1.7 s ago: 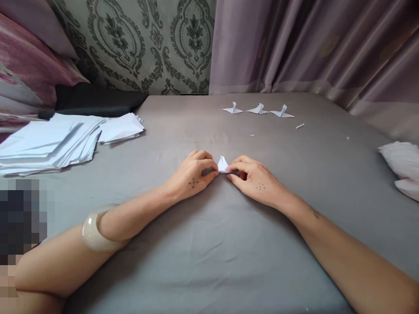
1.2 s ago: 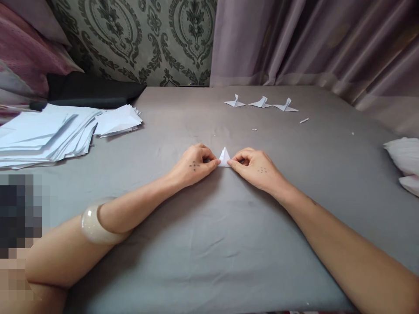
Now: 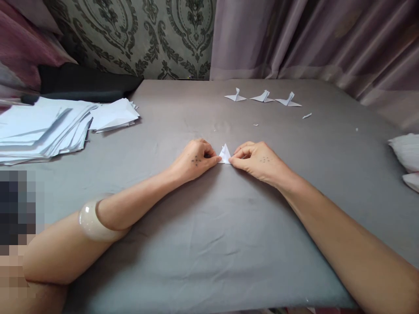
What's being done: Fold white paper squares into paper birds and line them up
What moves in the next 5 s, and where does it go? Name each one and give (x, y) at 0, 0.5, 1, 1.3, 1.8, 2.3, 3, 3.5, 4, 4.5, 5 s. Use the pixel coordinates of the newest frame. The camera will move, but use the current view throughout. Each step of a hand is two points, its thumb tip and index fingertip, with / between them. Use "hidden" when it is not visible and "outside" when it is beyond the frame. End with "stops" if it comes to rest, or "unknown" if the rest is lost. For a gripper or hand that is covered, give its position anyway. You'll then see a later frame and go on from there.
white folded paper bird: (225, 155) (226, 156) (225, 153) (226, 156) (225, 164) (225, 165) (221, 160) (223, 160) (225, 162) (223, 160) (222, 161)
left hand: (219, 158)/(214, 164) (219, 158)/(222, 157) (217, 169)/(231, 166) (210, 163)/(223, 165) (207, 161)/(217, 157) (220, 166)/(223, 166) (219, 158)/(211, 163) (228, 162)/(221, 155) (227, 162)/(228, 163) (226, 159)/(212, 159) (203, 155)/(211, 149)
right hand: (233, 161)/(234, 167) (232, 160)/(233, 161) (237, 166)/(224, 164) (242, 163)/(228, 160) (240, 169)/(228, 172) (231, 168)/(230, 165) (229, 157)/(227, 161) (245, 155)/(238, 146) (244, 158)/(235, 151) stops

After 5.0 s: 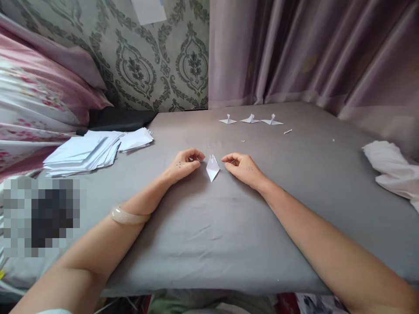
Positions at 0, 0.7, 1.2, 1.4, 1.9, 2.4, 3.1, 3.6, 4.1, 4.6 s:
white folded paper bird: (213, 169) (216, 151) (216, 154) (214, 170) (213, 170) (212, 170) stops
left hand: (197, 165)/(204, 160) (210, 159)/(214, 157) (214, 160)/(217, 159) (215, 164)/(214, 164) (216, 167)/(213, 171) (215, 166)/(214, 171) (213, 165)/(212, 173) (213, 164)/(215, 165) (212, 166)/(215, 161) (213, 163)/(212, 163)
right hand: (227, 165)/(222, 162) (224, 160)/(219, 161) (223, 161)/(219, 161) (221, 166)/(219, 168) (221, 167)/(218, 168) (217, 166)/(215, 167) (215, 163)/(214, 165) (219, 166)/(217, 165) (216, 166)/(214, 166) (217, 165)/(216, 169)

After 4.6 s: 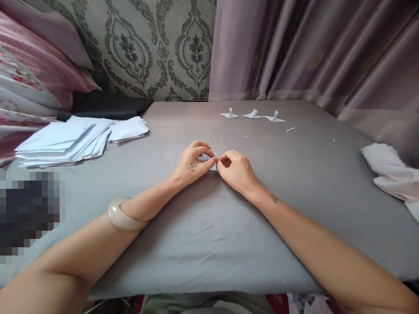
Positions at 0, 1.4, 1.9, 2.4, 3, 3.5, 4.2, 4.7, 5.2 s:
left hand: (216, 159)/(215, 159) (212, 158)/(216, 161) (211, 158)/(216, 158) (213, 156)/(215, 156) (215, 156)/(216, 155) (216, 158)/(215, 158) (218, 160)/(216, 157) (212, 162)/(208, 165) (215, 161)/(206, 166)
right hand: (220, 161)/(219, 165) (218, 158)/(217, 159) (220, 155)/(217, 158) (221, 155)/(217, 157) (220, 155)/(218, 158) (220, 155)/(217, 158) (219, 154)/(218, 156) (226, 161)/(221, 159) (224, 164)/(218, 163)

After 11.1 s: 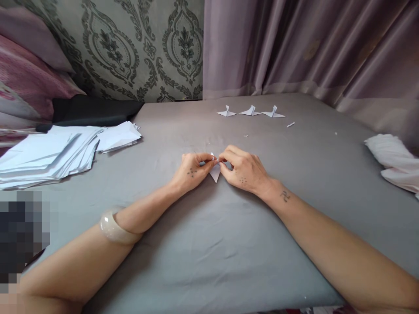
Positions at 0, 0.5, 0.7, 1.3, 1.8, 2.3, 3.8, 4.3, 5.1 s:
white folded paper bird: (215, 170) (215, 170) (215, 170) (215, 168) (208, 161) (214, 164) (213, 172) stops
left hand: (217, 160)/(217, 166) (217, 161)/(218, 165) (217, 160)/(218, 165) (217, 162)/(214, 161) (211, 163)/(205, 167) (207, 170)/(209, 165) (210, 166)/(216, 164) stops
right hand: (224, 163)/(220, 164) (223, 162)/(222, 162) (221, 162)/(218, 163) (223, 159)/(219, 161) (218, 167)/(215, 166) (220, 167)/(219, 169) (213, 163)/(215, 166) (212, 165)/(220, 166) (215, 166)/(221, 168)

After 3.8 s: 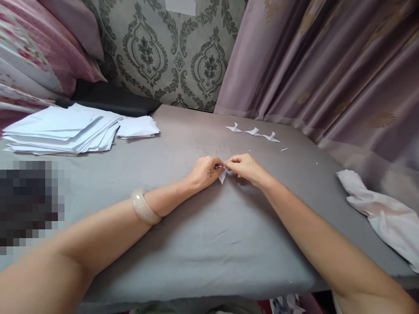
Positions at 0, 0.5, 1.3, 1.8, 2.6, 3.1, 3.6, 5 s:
white folded paper bird: (223, 174) (223, 173) (223, 173) (223, 174) (216, 165) (214, 165) (220, 171) (224, 174)
left hand: (221, 168)/(225, 168) (222, 168)/(224, 169) (223, 168)/(225, 170) (224, 168)/(225, 170) (217, 165)/(214, 158) (208, 157)/(212, 158) (215, 170)/(215, 165) (222, 168)/(226, 171)
right hand: (225, 166)/(226, 170) (223, 168)/(230, 170) (225, 170)/(230, 172) (227, 171)/(231, 173) (230, 169)/(230, 170) (220, 175)/(219, 173) (237, 165)/(231, 165) (226, 164)/(228, 170)

